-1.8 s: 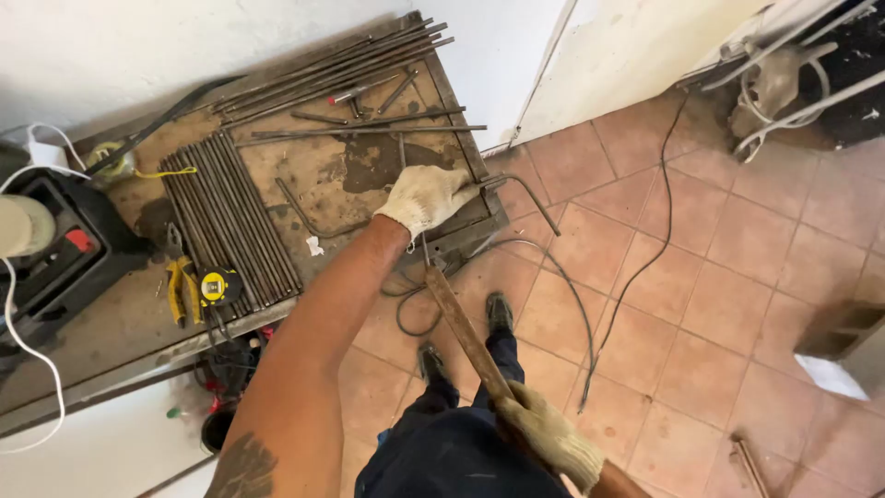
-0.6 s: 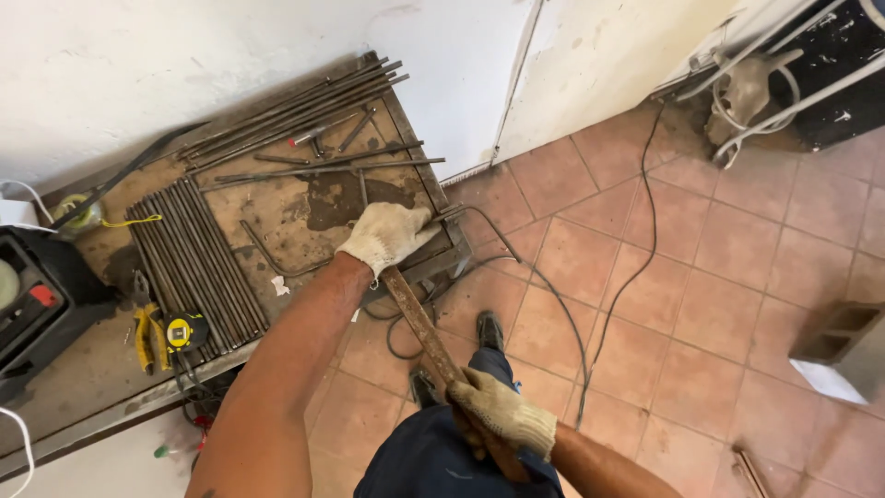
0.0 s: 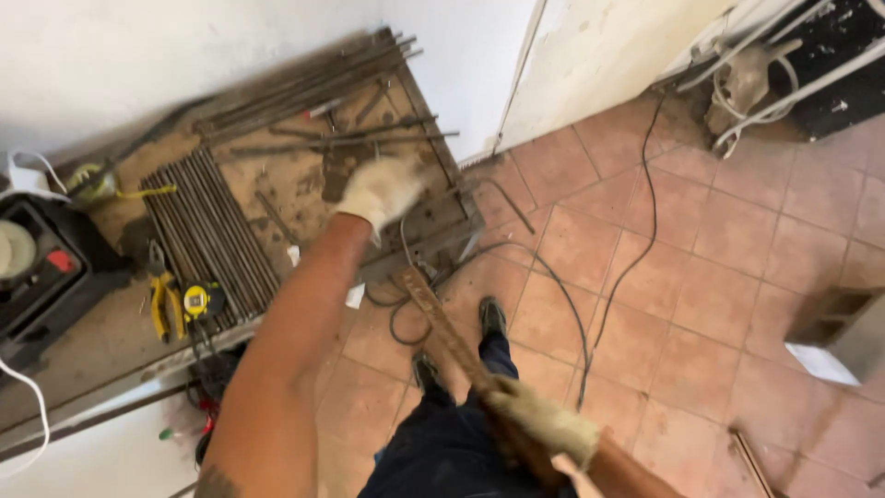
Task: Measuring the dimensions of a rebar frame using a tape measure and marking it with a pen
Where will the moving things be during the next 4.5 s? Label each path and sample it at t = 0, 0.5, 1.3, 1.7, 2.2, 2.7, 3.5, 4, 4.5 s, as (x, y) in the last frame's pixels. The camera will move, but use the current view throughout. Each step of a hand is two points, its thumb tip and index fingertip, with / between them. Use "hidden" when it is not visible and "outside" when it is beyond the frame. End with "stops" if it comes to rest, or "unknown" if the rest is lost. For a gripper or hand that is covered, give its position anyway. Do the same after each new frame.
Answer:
rusty square metal tube: (470, 367) (509, 237) (372, 111) stops
U-shaped bent steel rod: (445, 194) (435, 199) (440, 187) (391, 166) (335, 221) (337, 230) (339, 233) (333, 229) (332, 229)
straight steel rod: (346, 141) (346, 141) (346, 141) (346, 141) (346, 141) (346, 141) (325, 129) stops
straight steel rod: (329, 138) (329, 138) (329, 138) (329, 138) (329, 138) (329, 138) (309, 126) stops
left hand: (434, 167)/(420, 172) (406, 289)/(405, 245) (418, 235)/(414, 220) (330, 145)/(333, 151) (272, 206)/(268, 229) (278, 215)/(267, 237) (272, 212)/(270, 236) stops
right hand: (482, 394)/(475, 397) (523, 295)/(525, 258) (503, 211)/(468, 184) (434, 119)/(434, 130) (364, 173)/(394, 184) (364, 192)/(401, 198) (362, 114)/(384, 104) (359, 182)/(388, 182) (352, 178)/(385, 183)

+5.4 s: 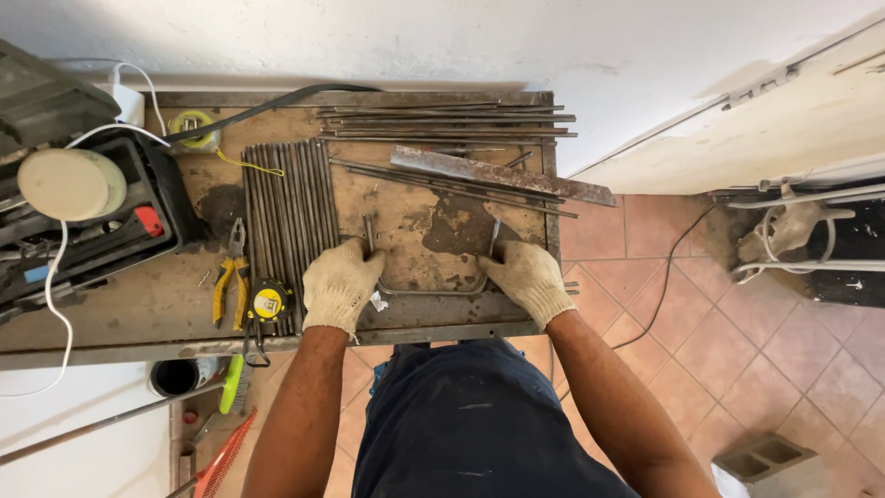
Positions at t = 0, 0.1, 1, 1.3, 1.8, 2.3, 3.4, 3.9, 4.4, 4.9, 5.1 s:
U-shaped bent steel rod: (431, 292) (430, 291) (431, 291) (430, 291) (431, 291) (431, 292) (436, 291) (527, 281) (559, 291) (576, 294) (572, 295)
left hand: (383, 255)/(366, 268) (383, 255)/(365, 269) (382, 249)/(363, 268) (382, 251)/(363, 271) (383, 252)/(361, 274) (381, 252)/(362, 275) (392, 264)/(375, 273) (473, 294)/(473, 280) (529, 325)/(517, 308) (535, 310)/(524, 314) (532, 315)/(527, 329)
right hand: (476, 261)/(495, 264) (476, 260)/(495, 265) (476, 261)/(495, 267) (476, 260)/(495, 266) (475, 260)/(495, 267) (474, 261)/(497, 269) (482, 262)/(499, 262) (591, 275)/(584, 267) (615, 326)/(612, 332) (630, 294)/(639, 287) (580, 223)/(593, 190)

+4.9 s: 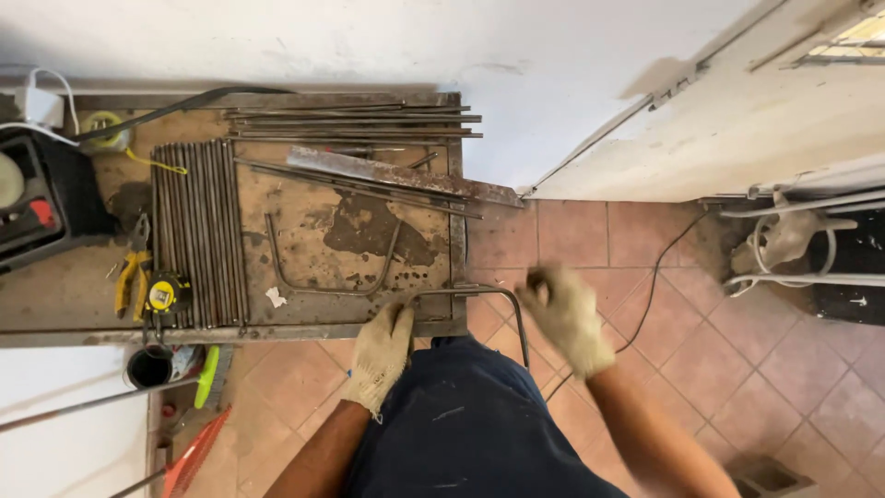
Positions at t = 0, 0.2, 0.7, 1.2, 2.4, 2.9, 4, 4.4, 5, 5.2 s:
rusty square metal tube: (407, 177) (407, 177) (465, 190) (475, 329) (540, 442) (536, 375) (544, 357) (550, 358) (533, 431) (499, 491)
U-shaped bent steel rod: (460, 290) (458, 292) (453, 296) (443, 306) (465, 306) (467, 293) (461, 288) (464, 289) (466, 298) (457, 304)
left hand: (411, 306)/(411, 311) (411, 311)/(413, 326) (414, 313)/(412, 318) (405, 327)/(405, 331) (410, 325)/(416, 320) (419, 311)/(410, 311) (424, 303)/(411, 322) (426, 305)/(413, 323) (417, 314)/(408, 319) (410, 318)/(411, 318)
right hand: (517, 291)/(531, 284) (458, 218)/(473, 185) (491, 294)/(496, 253) (472, 368)/(462, 380) outside (536, 454)/(541, 450) (570, 423)/(584, 426) (579, 426)/(588, 426) outside outside

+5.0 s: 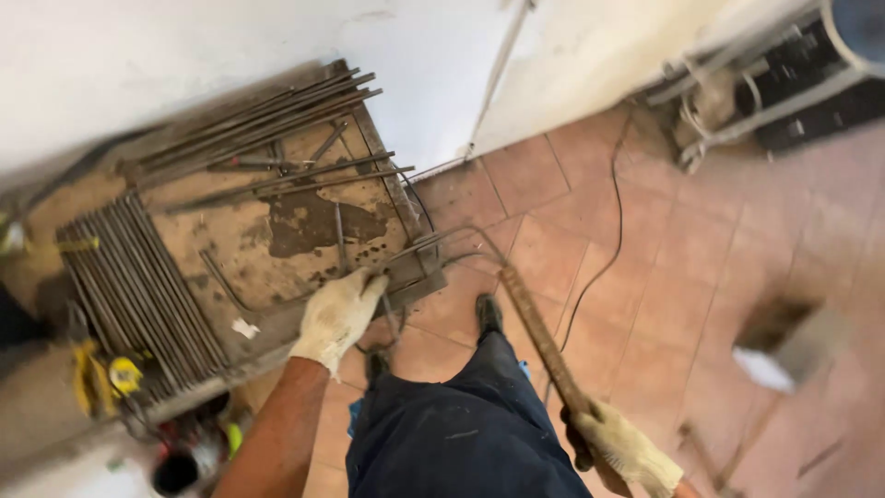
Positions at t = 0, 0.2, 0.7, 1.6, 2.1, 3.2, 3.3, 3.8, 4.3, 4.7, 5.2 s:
rusty square metal tube: (548, 353) (538, 423) (456, 443) (380, 387) (355, 386) (424, 478) (411, 473) (378, 398) (406, 411) (422, 404) (444, 464)
U-shaped bent steel rod: (425, 242) (416, 248) (423, 250) (424, 246) (422, 247) (400, 269) (400, 269) (408, 266) (421, 247) (428, 243) (417, 261)
left hand: (383, 276)/(379, 288) (374, 279)/(379, 283) (422, 249)/(402, 250) (427, 254)/(420, 238) (429, 257)/(416, 241) (330, 307)/(343, 297) (335, 288)/(348, 275) (412, 278)/(406, 255) (418, 262)/(424, 233) (423, 258)/(428, 230) (375, 285)/(390, 271)
right hand: (571, 416)/(565, 418) (546, 480)/(537, 486) outside (368, 441)/(365, 444) (326, 435)/(330, 445) outside outside (368, 441)/(359, 455) (403, 451)/(398, 456) (420, 448)/(419, 450) outside

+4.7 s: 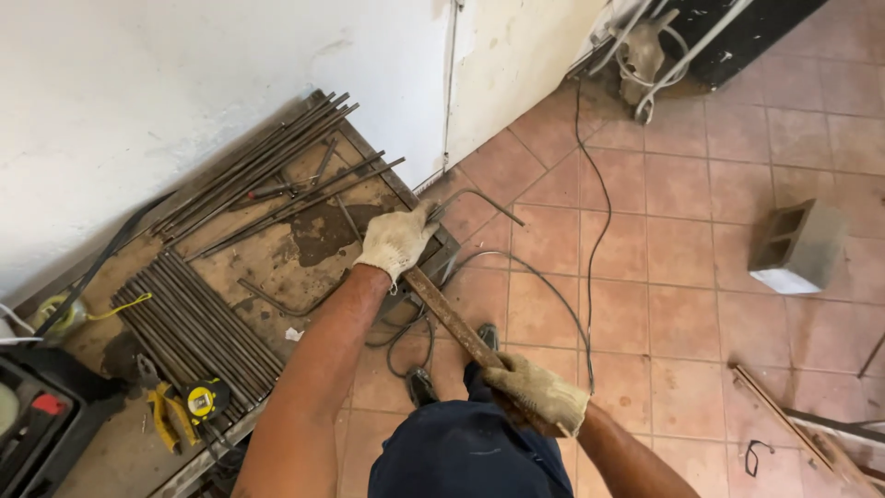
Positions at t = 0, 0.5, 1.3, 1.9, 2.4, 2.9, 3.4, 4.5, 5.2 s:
rusty square metal tube: (472, 344) (508, 400) (308, 163) (285, 163) stops
U-shaped bent steel rod: (434, 212) (430, 220) (434, 200) (359, 252) (309, 280) (317, 287) stops
left hand: (434, 223)/(431, 202) (401, 249)/(410, 236) (419, 211)/(422, 221) (300, 209)/(328, 223) (242, 284)/(251, 297) (260, 290)/(255, 320) (261, 289)/(258, 318) (273, 292)/(268, 321) (267, 297)/(261, 324)
right hand: (481, 373)/(481, 377) (537, 450)/(529, 452) (354, 159)/(328, 137) (377, 116)/(369, 124) (324, 230)/(336, 218) (316, 229)/(346, 223) (319, 228)/(351, 221) (319, 237)/(348, 221) (315, 239)/(342, 220)

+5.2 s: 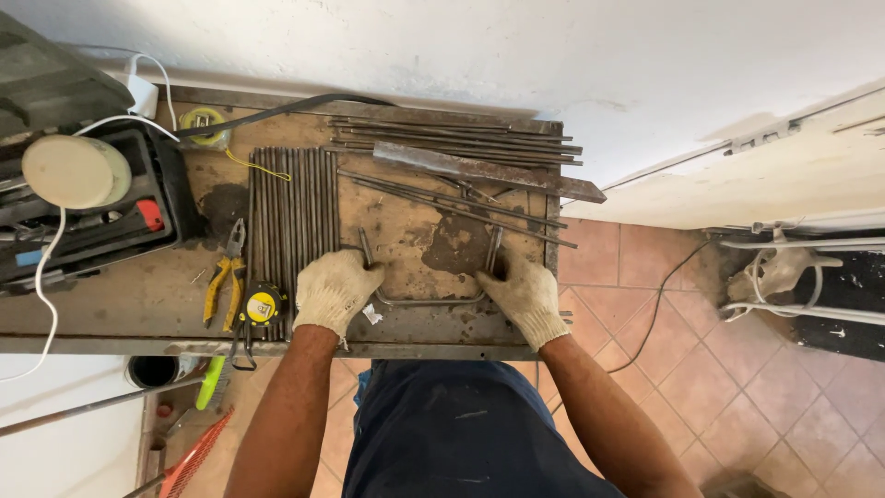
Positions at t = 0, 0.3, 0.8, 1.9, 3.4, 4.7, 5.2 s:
U-shaped bent steel rod: (430, 302) (431, 302) (432, 304) (430, 302) (424, 232) (433, 238) (425, 250)
U-shaped bent steel rod: (430, 302) (430, 302) (430, 302) (430, 302) (430, 302) (428, 336) (426, 262)
left hand: (384, 274)/(356, 285) (383, 274)/(356, 289) (383, 272)/(359, 290) (378, 260)/(357, 273) (371, 235)/(354, 213) (391, 295)/(387, 273) (363, 259)/(350, 249)
right hand: (467, 271)/(494, 265) (468, 272)/(495, 266) (472, 272)/(496, 267) (471, 255)/(497, 256) (484, 236)/(496, 214) (498, 220)/(504, 217) (499, 250)/(492, 238)

